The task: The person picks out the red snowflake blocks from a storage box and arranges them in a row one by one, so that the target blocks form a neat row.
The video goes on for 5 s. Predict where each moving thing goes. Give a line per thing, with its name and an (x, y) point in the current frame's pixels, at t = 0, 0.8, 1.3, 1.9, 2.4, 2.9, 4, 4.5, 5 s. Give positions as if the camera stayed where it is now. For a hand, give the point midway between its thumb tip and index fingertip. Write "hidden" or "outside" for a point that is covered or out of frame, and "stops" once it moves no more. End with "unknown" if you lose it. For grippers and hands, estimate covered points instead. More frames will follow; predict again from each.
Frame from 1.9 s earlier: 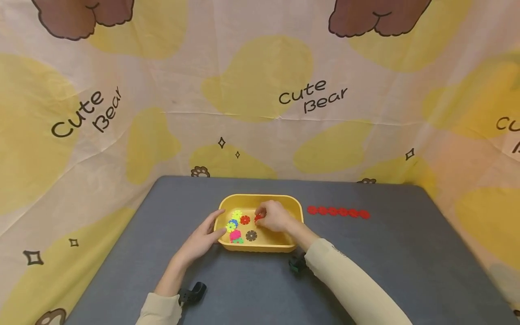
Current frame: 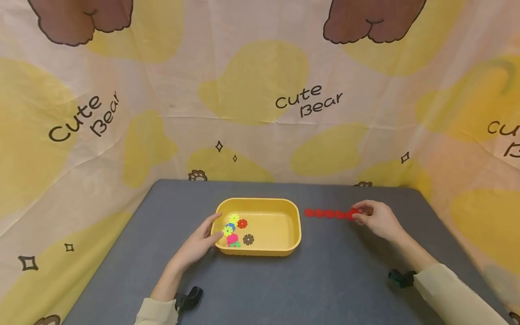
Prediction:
red snowflake block: (355, 212) (372, 216) stops
right hand: (350, 213) (368, 217) (366, 212) (333, 208) (303, 211) (276, 211) (241, 223) stops

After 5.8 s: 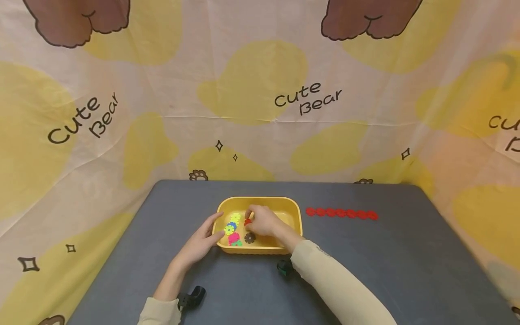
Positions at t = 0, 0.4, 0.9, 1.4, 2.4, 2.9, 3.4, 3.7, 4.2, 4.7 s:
red snowflake block: (248, 221) (250, 223) (259, 225) (270, 229) (326, 219) (358, 211) (377, 209) (384, 211) (384, 214) (384, 216)
right hand: (242, 225) (244, 226) (253, 228) (266, 232) (323, 223) (353, 213) (373, 210) (380, 212) (380, 214) (383, 220)

